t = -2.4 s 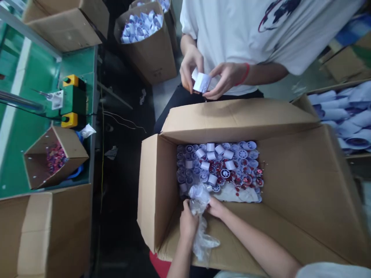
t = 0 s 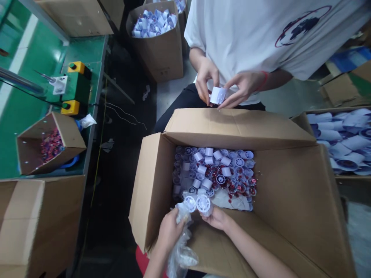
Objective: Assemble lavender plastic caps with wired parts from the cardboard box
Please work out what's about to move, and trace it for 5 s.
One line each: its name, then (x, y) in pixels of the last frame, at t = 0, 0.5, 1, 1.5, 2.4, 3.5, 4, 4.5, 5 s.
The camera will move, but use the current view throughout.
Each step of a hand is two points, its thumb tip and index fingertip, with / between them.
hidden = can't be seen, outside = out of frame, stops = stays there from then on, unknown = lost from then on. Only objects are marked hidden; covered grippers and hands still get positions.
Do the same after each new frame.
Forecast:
bunch of clear plastic bags: (181, 253) (185, 250) (184, 252) (185, 255) (179, 230) (185, 243) (190, 227) (189, 225) (191, 243)
pair of lavender plastic caps: (197, 205) (193, 207) (187, 211) (187, 209) hidden hidden hidden hidden hidden
left hand: (184, 217)/(184, 216) (182, 213)/(182, 212) (182, 213)/(184, 216) (185, 214)/(186, 215) (172, 218)/(176, 212) (183, 218)/(184, 220) (181, 221)/(180, 224) (179, 218)/(183, 217) (192, 218)/(187, 200)
right hand: (200, 205)/(201, 205) (192, 209)/(193, 209) (185, 214)/(185, 209) (185, 213)/(183, 209) unknown

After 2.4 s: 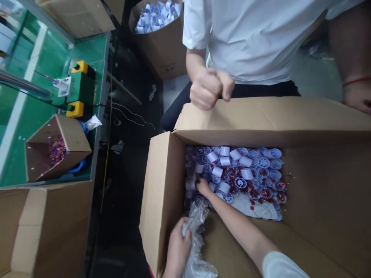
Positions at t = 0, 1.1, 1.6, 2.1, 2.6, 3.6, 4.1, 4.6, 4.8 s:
bunch of clear plastic bags: (196, 246) (206, 265) (209, 242) (209, 240) (214, 267) outside outside (204, 246) (205, 239)
pair of lavender plastic caps: hidden hidden hidden hidden (218, 218) (223, 248) hidden hidden hidden
left hand: (187, 230)/(191, 222) (201, 232)/(202, 234) (198, 234)/(198, 238) (196, 230)/(200, 229) (213, 234)/(204, 210) (210, 268)/(213, 244) (221, 250)/(213, 247) (196, 226)/(201, 226) (193, 226)/(197, 220)

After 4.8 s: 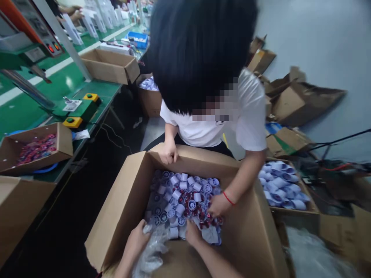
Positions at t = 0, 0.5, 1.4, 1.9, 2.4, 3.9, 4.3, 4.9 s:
bunch of clear plastic bags: (152, 249) (153, 255) (157, 251) (156, 255) (157, 257) (159, 251) (157, 236) (154, 266)
pair of lavender plastic caps: hidden hidden hidden hidden (178, 213) (160, 216) hidden hidden
left hand: (144, 236)/(149, 231) (146, 240)/(149, 236) (151, 248)/(154, 240) (151, 246)/(154, 239) (152, 242)/(160, 225) (154, 224)/(155, 233) (156, 200)/(159, 208) (146, 251)/(150, 252)

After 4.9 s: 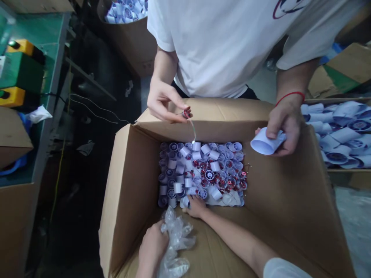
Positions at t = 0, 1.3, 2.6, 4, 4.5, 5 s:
bunch of clear plastic bags: (175, 243) (179, 240) (192, 254) (194, 253) (187, 247) (190, 243)
left hand: (163, 232)/(168, 229) (168, 227)/(171, 222) (183, 235)/(186, 211) (183, 234)/(187, 234) (175, 234)/(180, 227) (177, 230)/(180, 225)
right hand: (185, 209)/(186, 198) (201, 190)/(202, 188) (201, 197)/(194, 203) unknown

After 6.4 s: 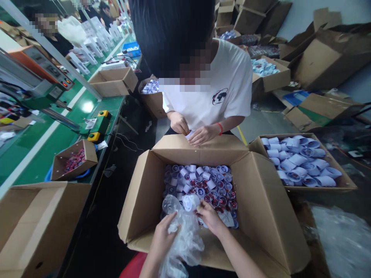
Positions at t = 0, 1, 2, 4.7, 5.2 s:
bunch of clear plastic bags: (184, 241) (189, 231) (189, 237) (193, 241) (194, 242)
left hand: (178, 225)/(178, 212) (180, 225)/(182, 224) (181, 229)/(184, 225) (183, 238)/(186, 235) (183, 242)/(186, 238)
right hand: (195, 209)/(196, 206) (206, 203)/(207, 199) (213, 220)/(215, 219) (199, 203)/(202, 206) (200, 198)/(201, 199)

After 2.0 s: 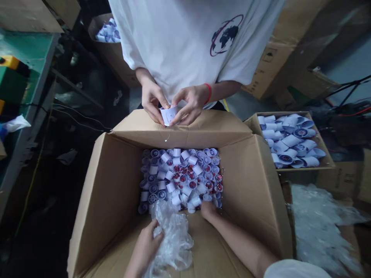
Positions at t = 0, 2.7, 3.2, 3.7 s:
left hand: (161, 232)/(165, 225) (164, 242)/(167, 236) (165, 246)/(168, 239) (156, 235)/(161, 219)
right hand: (197, 205)/(199, 202) (183, 190)/(186, 193) (183, 184)/(185, 184) (174, 209)/(176, 216)

